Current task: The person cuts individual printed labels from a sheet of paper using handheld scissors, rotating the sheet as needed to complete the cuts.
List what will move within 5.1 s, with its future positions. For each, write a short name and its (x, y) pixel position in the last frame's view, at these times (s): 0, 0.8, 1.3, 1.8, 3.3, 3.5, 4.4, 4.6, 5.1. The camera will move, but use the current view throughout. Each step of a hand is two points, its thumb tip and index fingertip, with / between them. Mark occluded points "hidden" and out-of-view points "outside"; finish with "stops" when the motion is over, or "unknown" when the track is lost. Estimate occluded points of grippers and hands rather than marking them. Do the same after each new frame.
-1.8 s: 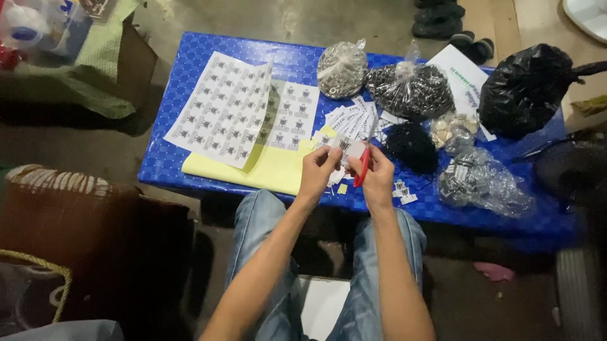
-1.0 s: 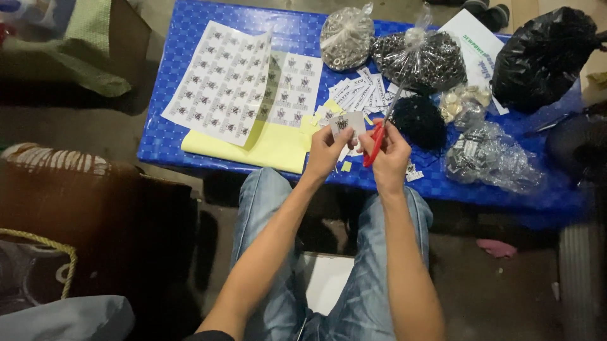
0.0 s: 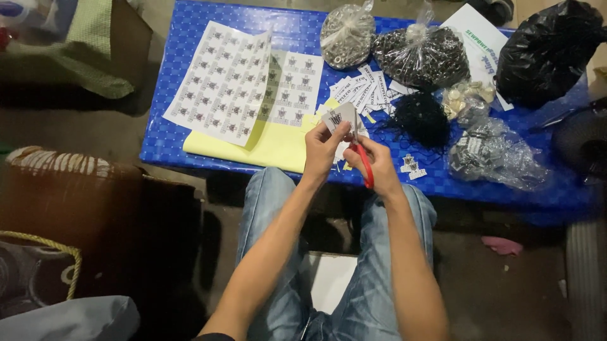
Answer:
red-handled scissors: (358, 146) (361, 147) (356, 146) (356, 147) (376, 152) stops
small white printed label: (340, 118) (341, 118) (336, 117) (338, 113) (361, 112) (360, 116) stops
left hand: (352, 123)/(350, 132) (352, 122)/(349, 132) (345, 121)/(344, 134) (340, 113)/(340, 134) (369, 119)/(368, 136) (368, 121)/(363, 137) (364, 120)/(360, 136) (364, 121)/(360, 137) (367, 121)/(362, 140)
right hand: (343, 152)/(346, 142) (347, 144)/(350, 162) (341, 146)/(348, 166) (340, 148)/(350, 164) (353, 152)/(360, 165) (354, 156)/(362, 171) (355, 152)/(357, 176) stops

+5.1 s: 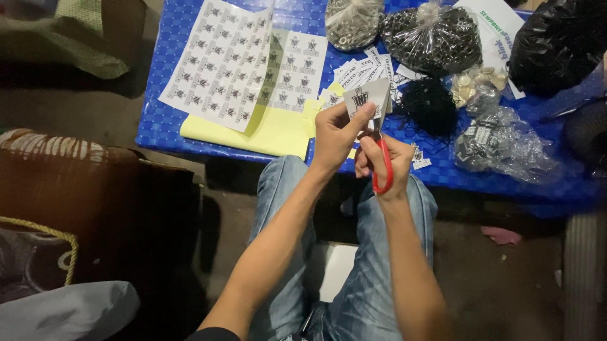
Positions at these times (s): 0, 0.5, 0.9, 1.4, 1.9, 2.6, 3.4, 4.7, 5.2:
red-handled scissors: (379, 139) (387, 146) (388, 149) (388, 146) (389, 146) (385, 142) (384, 139) (389, 141) (392, 147)
small white printed label: (364, 99) (369, 104) (377, 107) (382, 100) (385, 100) (383, 97) (374, 98) (372, 104) (375, 110)
left hand: (376, 105)/(369, 126) (376, 111)/(362, 134) (372, 114)/(360, 132) (370, 111)/(368, 127) (373, 110)/(368, 130) (375, 112)/(371, 125) (377, 109)/(377, 118) (376, 114)/(370, 128) (379, 121)/(372, 135)
right hand: (364, 136)/(364, 164) (370, 146)/(378, 169) (374, 155)/(380, 168) (373, 148)/(373, 158) (372, 147)/(378, 166) (373, 139)/(370, 159) (370, 136)/(368, 161) (376, 140)/(376, 156) (379, 147)/(380, 164)

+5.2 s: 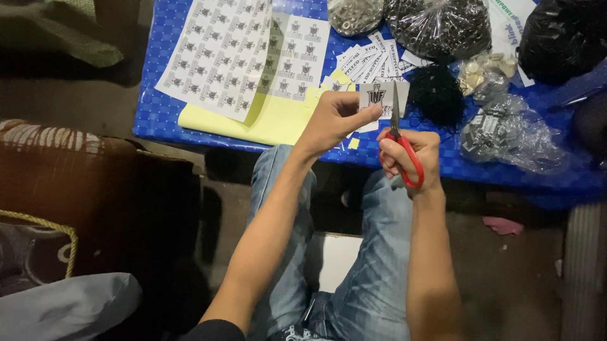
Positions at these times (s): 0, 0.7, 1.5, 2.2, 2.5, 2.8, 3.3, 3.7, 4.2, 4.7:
left hand: (383, 111)/(376, 126) (369, 104)/(355, 127) (375, 101)/(370, 117) (376, 103)/(368, 122) (378, 105)/(369, 122) (377, 106)/(371, 122) (378, 106)/(370, 122) (376, 107)/(368, 124) (378, 103)/(371, 119) (382, 106)/(378, 118)
right hand: (382, 138)/(383, 155) (382, 145)/(391, 164) (370, 136)/(379, 161) (372, 139)/(377, 156) (372, 139)/(376, 155) (372, 138)/(376, 157) (375, 137)/(383, 163) (371, 140)/(383, 162) (374, 131)/(374, 160) (371, 126)/(365, 150)

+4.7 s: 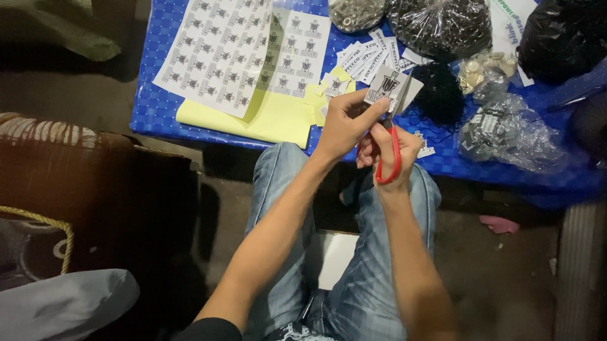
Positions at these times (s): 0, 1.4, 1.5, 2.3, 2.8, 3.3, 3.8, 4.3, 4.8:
red-handled scissors: (392, 129) (393, 125) (393, 126) (381, 123) (387, 121) (393, 115) (435, 89) (435, 92) (425, 91)
small white printed label: (390, 87) (390, 89) (391, 90) (375, 91) (380, 93) (380, 94) (360, 92) (393, 102) (386, 94)
left hand: (385, 103)/(381, 115) (381, 93)/(382, 103) (382, 92)/(382, 104) (375, 89)/(369, 112) (380, 94)/(370, 115) (381, 99)/(374, 110) (361, 94)/(371, 83) (339, 73)/(362, 113) (338, 99)/(355, 107)
right hand: (373, 123)/(367, 147) (378, 116)/(372, 150) (376, 116)/(371, 150) (363, 123)/(365, 143) (365, 117)/(367, 142) (376, 110)/(374, 139) (406, 97)/(422, 82) (402, 91)/(422, 83) (391, 85)/(411, 79)

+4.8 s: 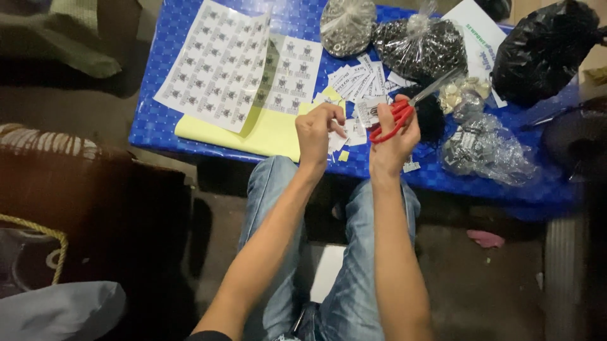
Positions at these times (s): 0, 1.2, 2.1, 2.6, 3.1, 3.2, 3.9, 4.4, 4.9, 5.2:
red-handled scissors: (408, 107) (362, 143) (366, 136) (367, 134) (369, 134) (369, 134) (370, 133) (370, 133) (369, 134) (363, 135)
small white printed label: (373, 110) (352, 91) (369, 100) (371, 100) (373, 98) (374, 98) (375, 97) (375, 98) (370, 99) (363, 100)
left hand: (329, 115)/(345, 122) (341, 95)/(347, 108) (358, 105)/(360, 118) (360, 104)/(363, 116) (361, 103)/(365, 117) (361, 104)/(365, 117) (363, 102)/(367, 116) (363, 104)/(367, 116) (360, 104)/(362, 113) (356, 101)/(354, 113)
right hand: (377, 102)/(395, 97) (337, 154)/(348, 126) (346, 140)/(349, 151) (346, 138)/(351, 154) (348, 137)/(353, 156) (347, 136)/(353, 156) (349, 134)/(355, 158) (353, 133)/(358, 153) (352, 134)/(359, 156) (345, 137)/(355, 155)

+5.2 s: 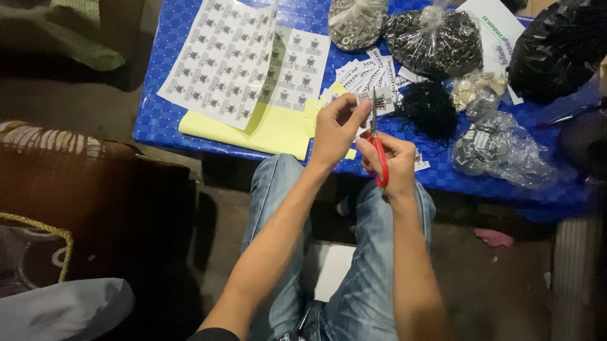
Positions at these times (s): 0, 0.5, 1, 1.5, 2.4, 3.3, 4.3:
left hand: (369, 102)/(366, 114) (376, 110)/(373, 104) (374, 112)/(375, 118) (374, 109)/(369, 119) (372, 114)/(373, 121) stops
right hand: (356, 140)/(366, 159) (359, 140)/(366, 163) (370, 135)/(368, 160) (362, 143)/(369, 166) (367, 143)/(366, 162) stops

